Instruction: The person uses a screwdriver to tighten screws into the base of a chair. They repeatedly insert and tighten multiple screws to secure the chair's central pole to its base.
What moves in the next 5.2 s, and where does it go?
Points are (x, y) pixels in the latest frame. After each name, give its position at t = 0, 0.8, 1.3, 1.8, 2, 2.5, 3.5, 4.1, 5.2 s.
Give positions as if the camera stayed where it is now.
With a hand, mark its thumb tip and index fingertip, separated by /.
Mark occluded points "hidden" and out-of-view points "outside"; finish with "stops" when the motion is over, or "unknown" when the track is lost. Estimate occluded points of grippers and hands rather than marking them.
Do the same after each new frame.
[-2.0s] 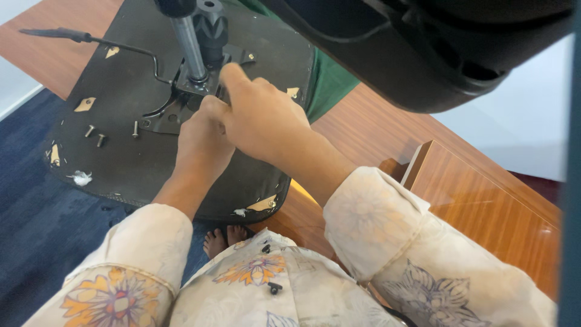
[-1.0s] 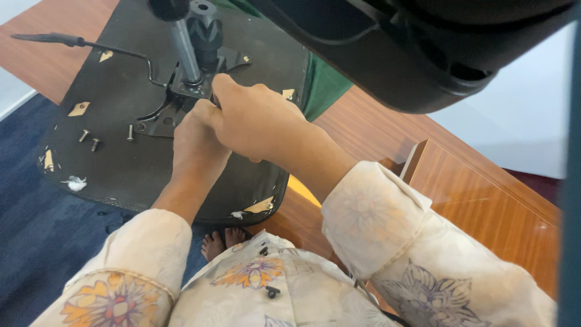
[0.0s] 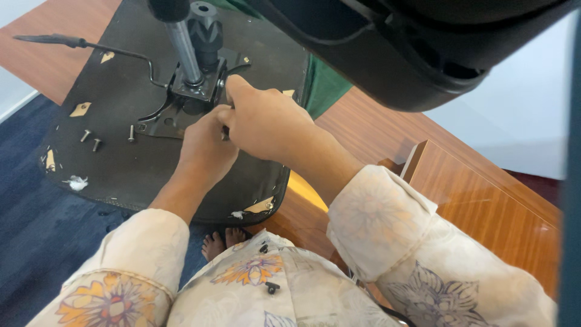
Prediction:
black-handled screwdriver: (225, 132) (221, 115) (221, 102) (221, 107) (220, 109) (230, 123) (220, 113) (228, 108) (227, 117)
left hand: (238, 133)/(237, 119) (236, 130)/(227, 120) (235, 125)/(224, 123) (238, 131)/(227, 124) (234, 130)/(222, 127) (233, 134)/(226, 124) (234, 131)/(219, 122) (241, 127)/(227, 122) (240, 132)/(231, 126)
right hand: (229, 116)/(240, 107) (223, 125)/(221, 111) (212, 113)/(228, 98) (228, 132)/(221, 125) (208, 118)/(221, 97) (237, 136)/(222, 124) (209, 121)/(227, 109) (213, 113)/(239, 102) (215, 127)/(224, 114)

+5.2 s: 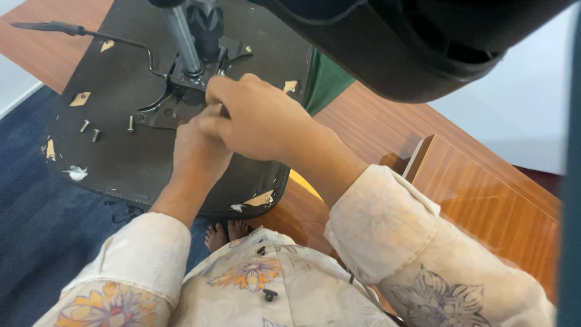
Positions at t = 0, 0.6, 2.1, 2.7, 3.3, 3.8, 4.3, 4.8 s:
black-handled screwdriver: (223, 112) (243, 112) (214, 109) (222, 99) (216, 117) (227, 96) (222, 89) (227, 84)
left hand: (237, 127)/(229, 121) (241, 125)/(230, 114) (235, 118)/(221, 99) (235, 119)/(218, 111) (234, 113)/(222, 104) (229, 118)/(220, 108) (228, 116)/(212, 109) (232, 108)/(221, 101)
right hand: (210, 123)/(220, 109) (246, 118)/(240, 102) (203, 126)/(208, 94) (210, 107)/(204, 74) (216, 103)/(204, 83) (218, 91)/(221, 81) (217, 97)/(213, 76) (223, 94)/(217, 67)

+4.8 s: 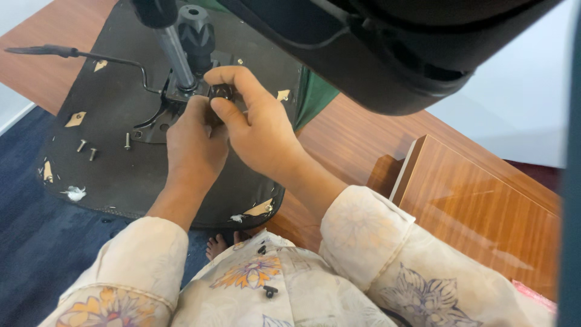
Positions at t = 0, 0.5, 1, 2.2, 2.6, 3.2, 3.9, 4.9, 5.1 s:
black-handled screwdriver: (221, 94) (220, 106) hidden (224, 125) (214, 138) (211, 145) hidden (207, 116) (209, 110)
left hand: (227, 117)/(216, 111) (227, 127)/(219, 119) (234, 138)/(226, 131) (227, 138)/(220, 129) (228, 135)/(225, 122) (225, 141)/(223, 129) (233, 142)/(223, 132) (227, 132)/(216, 122) (224, 130)/(216, 122)
right hand: (216, 104)/(210, 78) (223, 109)/(205, 88) (214, 126)/(202, 116) (210, 127)/(236, 118) (211, 142)/(208, 128) (226, 154)/(218, 146) (217, 157)/(199, 135) (200, 130)/(200, 96) (207, 123)/(198, 92)

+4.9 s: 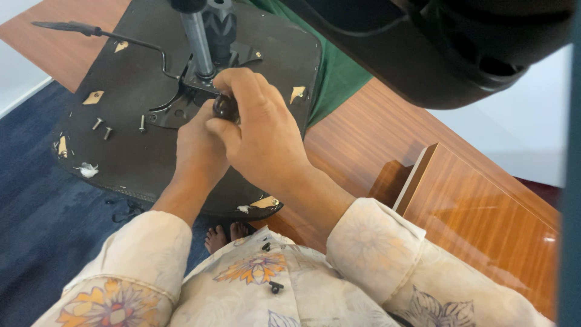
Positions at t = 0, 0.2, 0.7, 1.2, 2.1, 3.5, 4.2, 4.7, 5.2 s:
black-handled screwdriver: (224, 107) (227, 102) (236, 101) (230, 118) (230, 106) (224, 119) (219, 100) (205, 101) (211, 117)
silver screw: hidden hidden hidden hidden (225, 132) hidden (224, 138) (218, 146) (212, 154)
left hand: (241, 125)/(231, 114) (238, 123)/(231, 114) (238, 127)/(231, 108) (240, 128)/(233, 120) (234, 140)/(224, 117) (223, 156)/(217, 138) (223, 156)/(218, 132) (230, 152)/(222, 137) (224, 156)/(217, 150)
right hand: (218, 121)/(222, 86) (225, 115)/(220, 83) (232, 104)/(230, 86) (220, 128)/(221, 102) (228, 106)/(219, 83) (216, 120)/(211, 101) (215, 106)/(206, 82) (217, 110)/(203, 90) (208, 129)/(204, 102)

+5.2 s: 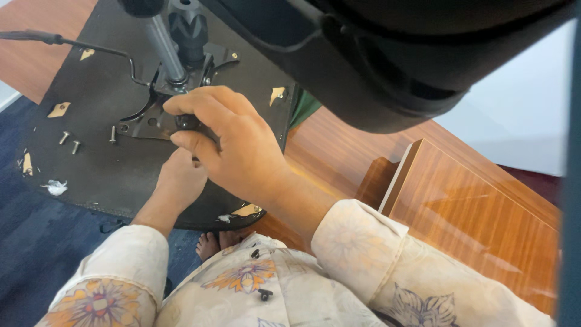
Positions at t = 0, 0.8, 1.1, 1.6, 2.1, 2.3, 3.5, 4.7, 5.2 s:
black-handled screwdriver: (189, 124) (199, 110) (190, 124) (185, 125) (189, 127) (177, 110) (195, 123) (191, 119) (193, 120)
left hand: (207, 162)/(200, 156) (205, 144)/(200, 131) (203, 131)/(199, 127) (205, 130)/(202, 125) (202, 136)/(198, 138) (204, 135)/(200, 133) (211, 129)/(203, 113) (208, 129)/(192, 125) (206, 134)/(193, 132)
right hand: (181, 137)/(174, 109) (203, 120)/(188, 98) (185, 135)/(176, 108) (201, 134)/(171, 110) (186, 136)/(171, 112) (186, 132)/(168, 117) (189, 129)/(180, 118) (191, 127)/(181, 107) (192, 127)/(178, 104)

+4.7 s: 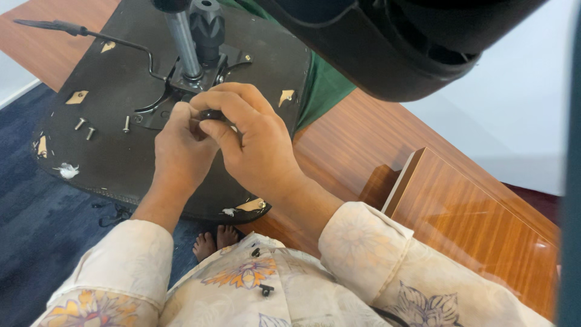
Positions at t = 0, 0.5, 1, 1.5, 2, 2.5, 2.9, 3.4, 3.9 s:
black-handled screwdriver: (209, 116) (210, 117) (201, 124) (205, 103) (198, 107) (206, 110) (208, 140) (215, 151) (223, 163)
left hand: (223, 127)/(207, 123) (220, 132)/(208, 130) (217, 131)/(213, 123) (225, 129)/(214, 121) (227, 136)/(212, 124) (227, 135)/(213, 122) (225, 143)/(216, 128) (228, 158)/(225, 139) (232, 169)/(226, 152)
right hand: (210, 123)/(202, 103) (211, 124)/(200, 101) (197, 138)/(188, 108) (203, 112)/(193, 86) (197, 118)/(215, 106) (200, 121)/(216, 103) (212, 140)/(206, 124) (196, 148)/(190, 131) (234, 163)/(224, 160)

